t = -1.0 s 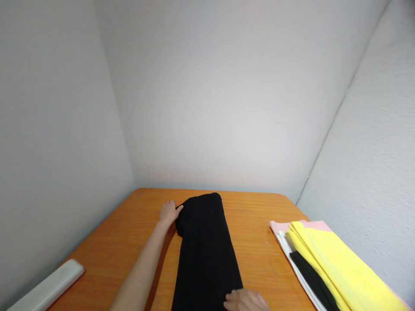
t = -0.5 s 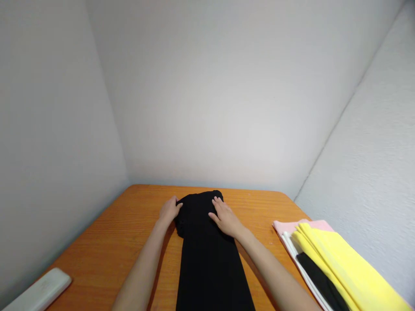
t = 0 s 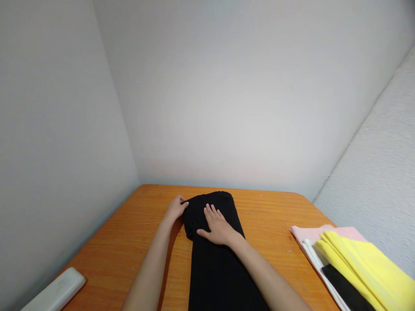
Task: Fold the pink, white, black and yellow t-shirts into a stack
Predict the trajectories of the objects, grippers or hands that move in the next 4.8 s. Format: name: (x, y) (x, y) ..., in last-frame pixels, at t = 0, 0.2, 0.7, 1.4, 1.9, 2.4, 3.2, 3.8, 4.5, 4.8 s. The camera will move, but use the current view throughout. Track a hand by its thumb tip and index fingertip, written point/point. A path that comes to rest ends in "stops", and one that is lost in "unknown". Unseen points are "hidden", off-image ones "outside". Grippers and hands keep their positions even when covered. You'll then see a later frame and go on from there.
black t-shirt: (217, 252) (218, 253) (221, 252) (225, 249) (226, 255) (224, 252) (226, 249) (227, 260) (228, 285) (224, 281)
left hand: (187, 203)/(185, 202) (192, 197)/(190, 198) (207, 197)/(203, 197) (220, 223)/(222, 215) (230, 230)/(231, 216) (230, 230)/(229, 212) (229, 224)/(223, 210) (228, 222)/(223, 209) (199, 237)/(204, 228) (199, 236)/(206, 236)
right hand: (199, 230)/(205, 208) (197, 233)/(204, 210) (193, 248)/(203, 229) outside/(189, 268) (201, 197)/(199, 197) (199, 192)/(201, 192) (221, 198)/(219, 197) (220, 205)/(223, 195) (227, 253)/(230, 230) unknown

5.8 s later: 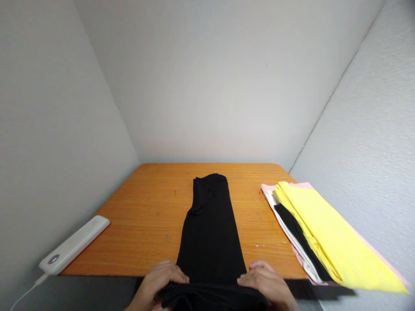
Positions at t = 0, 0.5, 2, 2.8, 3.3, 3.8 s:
black t-shirt: (211, 233) (211, 218) (209, 221) (212, 234) (254, 253) (340, 239)
left hand: (179, 300)/(186, 290) (192, 185)/(195, 186) (205, 206)/(204, 194) (199, 224)/(182, 217) (240, 238)/(227, 224) (327, 226)/(301, 198)
right hand: (249, 290)/(238, 292) (233, 189)/(232, 197) (208, 211)/(219, 192) (224, 224)/(242, 220) (270, 241)/(276, 233) (351, 233)/(357, 231)

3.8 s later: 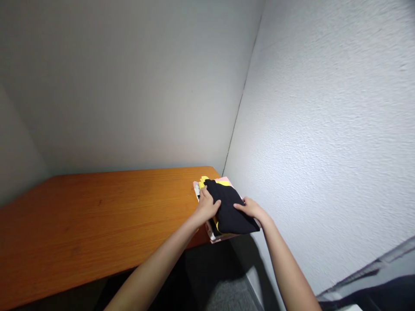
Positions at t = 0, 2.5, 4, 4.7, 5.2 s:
black t-shirt: (229, 209) (117, 229) (70, 174) (99, 173) (99, 173)
yellow t-shirt: (205, 181) outside (85, 244) outside outside
black t-shirt: (214, 230) outside outside (63, 254) (40, 263)
white t-shirt: (211, 232) (19, 293) outside outside outside
pink t-shirt: (196, 187) hidden (103, 215) (107, 216) (96, 214)
left hand: (219, 201)/(208, 185) outside/(36, 222) outside outside outside
right hand: (236, 204)/(241, 203) (40, 213)/(56, 213) outside outside outside

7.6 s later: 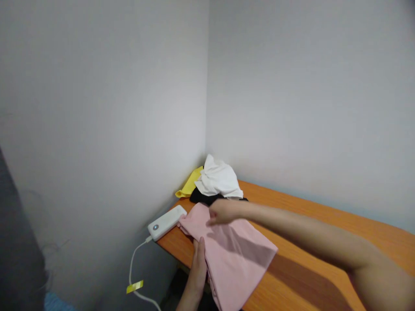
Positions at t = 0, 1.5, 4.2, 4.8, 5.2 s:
pink t-shirt: (232, 253) (373, 308) outside outside outside
left hand: (203, 239)/(204, 231) (235, 204)/(242, 197) (240, 218)/(232, 207) (273, 250)/(264, 239) (264, 241)/(258, 228)
right hand: (207, 214)/(213, 213) outside unknown

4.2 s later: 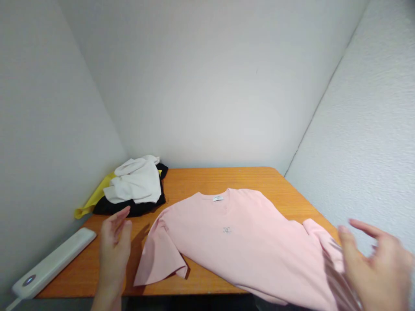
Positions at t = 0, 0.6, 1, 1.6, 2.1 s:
pink t-shirt: (243, 242) (230, 253) (232, 256) (234, 261) (234, 263)
left hand: (131, 221)/(127, 212) (185, 228)/(181, 221) (180, 223)/(176, 214) (173, 226)/(170, 229) (159, 216)/(160, 224)

